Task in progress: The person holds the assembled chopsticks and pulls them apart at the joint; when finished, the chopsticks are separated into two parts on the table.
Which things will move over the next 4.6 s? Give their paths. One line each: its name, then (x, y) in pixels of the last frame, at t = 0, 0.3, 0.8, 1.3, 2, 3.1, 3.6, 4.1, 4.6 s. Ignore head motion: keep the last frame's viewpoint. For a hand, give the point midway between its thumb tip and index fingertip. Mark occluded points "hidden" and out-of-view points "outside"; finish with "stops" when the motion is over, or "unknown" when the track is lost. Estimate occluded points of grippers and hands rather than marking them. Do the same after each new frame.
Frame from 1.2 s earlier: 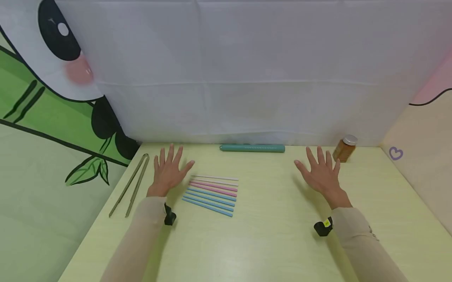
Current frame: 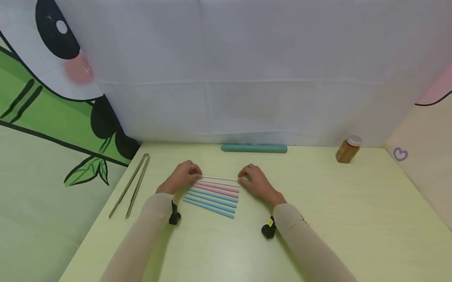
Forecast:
thin pale purple chopstick half: (206, 177) (206, 177) (216, 171) (233, 175) (238, 172) (188, 166) (231, 164) (260, 174) (268, 174)
thin pale purple chopstick half: (229, 180) (229, 180) (237, 174) (245, 176) (252, 173) (312, 170) (310, 172) (299, 179) (293, 176)
left hand: (196, 176) (196, 175) (209, 171) (229, 176) (233, 173) (186, 166) (226, 164) (253, 172) (261, 173)
right hand: (232, 179) (232, 179) (234, 173) (238, 177) (244, 174) (303, 170) (303, 171) (292, 177) (285, 175)

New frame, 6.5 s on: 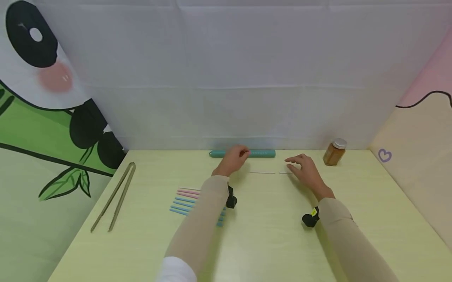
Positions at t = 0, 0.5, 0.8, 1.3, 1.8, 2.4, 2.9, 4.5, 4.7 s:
thin pale purple chopstick half: (189, 189) (189, 189) (189, 189) (189, 189) (196, 190) (201, 180) (213, 180) hidden (164, 172)
thin pale purple chopstick half: (217, 190) (217, 190) (217, 190) (217, 190) (218, 192) (223, 180) (224, 180) hidden (283, 168)
left hand: (244, 154) (204, 161) (187, 170) (185, 185) (186, 187) (191, 179) (208, 181) unknown
right hand: (280, 163) (259, 167) (242, 173) (221, 186) (219, 192) (218, 181) (217, 182) unknown

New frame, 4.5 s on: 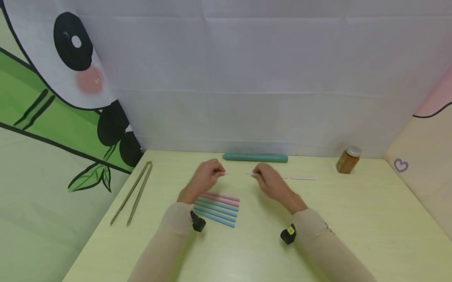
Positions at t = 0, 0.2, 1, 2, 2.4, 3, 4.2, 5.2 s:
thin pale purple chopstick half: hidden (181, 171) (239, 170) (278, 183) (279, 183) (280, 182) (277, 180) (277, 180)
thin pale purple chopstick half: hidden (296, 173) (310, 179) (304, 184) (303, 184) (302, 184) hidden (305, 181)

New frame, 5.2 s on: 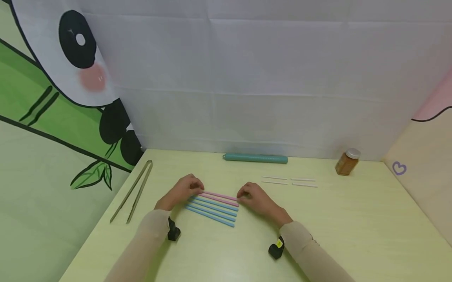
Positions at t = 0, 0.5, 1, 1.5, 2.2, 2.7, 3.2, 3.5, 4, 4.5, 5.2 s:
pink chopstick half: (206, 192) (207, 188) (222, 186) (235, 186) (219, 179) (251, 183) (276, 189) (279, 189) (279, 187) (279, 187) (276, 186)
pink chopstick half: (227, 197) (230, 193) (239, 189) (246, 187) (272, 182) (299, 185) (306, 191) stops
left hand: (197, 190) (197, 187) (216, 186) (230, 186) (214, 179) (246, 183) (268, 187) (271, 187) (271, 185) (271, 185) (268, 175)
right hand: (231, 198) (232, 195) (233, 189) (238, 188) (264, 183) (290, 186) (299, 191) (297, 190) (298, 189) (298, 188) (295, 185)

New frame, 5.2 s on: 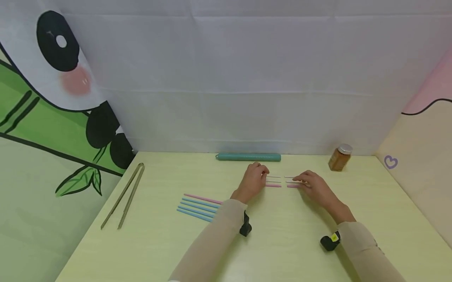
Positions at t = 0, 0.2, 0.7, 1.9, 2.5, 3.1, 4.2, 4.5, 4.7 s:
pink chopstick half: (196, 197) (196, 197) (196, 197) (202, 195) (222, 191) (227, 190) (206, 180) (201, 178) (222, 179)
pink chopstick half: (216, 201) (216, 201) (216, 201) (224, 199) (233, 192) (238, 190) (282, 182) (292, 183) (297, 184)
left hand: (261, 173) (249, 165) (204, 172) (195, 194) (218, 192) (222, 191) unknown
right hand: (288, 183) (282, 181) (258, 184) (225, 199) (227, 194) (232, 193) (274, 184) (285, 185) (290, 187)

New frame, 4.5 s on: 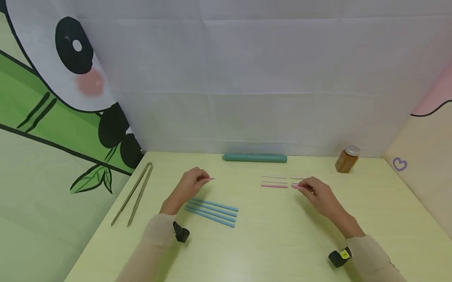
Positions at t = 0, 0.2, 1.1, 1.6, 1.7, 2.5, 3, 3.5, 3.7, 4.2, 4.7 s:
pink chopstick half: (208, 179) (228, 181) (277, 193) (278, 193) (278, 193) (279, 192) (273, 192) stops
pink chopstick half: (299, 187) (303, 189) (306, 195) stops
left hand: (205, 180) (225, 182) (269, 191) (269, 191) (269, 191) (270, 190) (255, 171) (207, 179) (198, 188) (199, 200) (204, 197)
right hand: (291, 188) (297, 191) (301, 194) (300, 193) (300, 193) (300, 192) (288, 187) (259, 192) (246, 197) (229, 207) (231, 201)

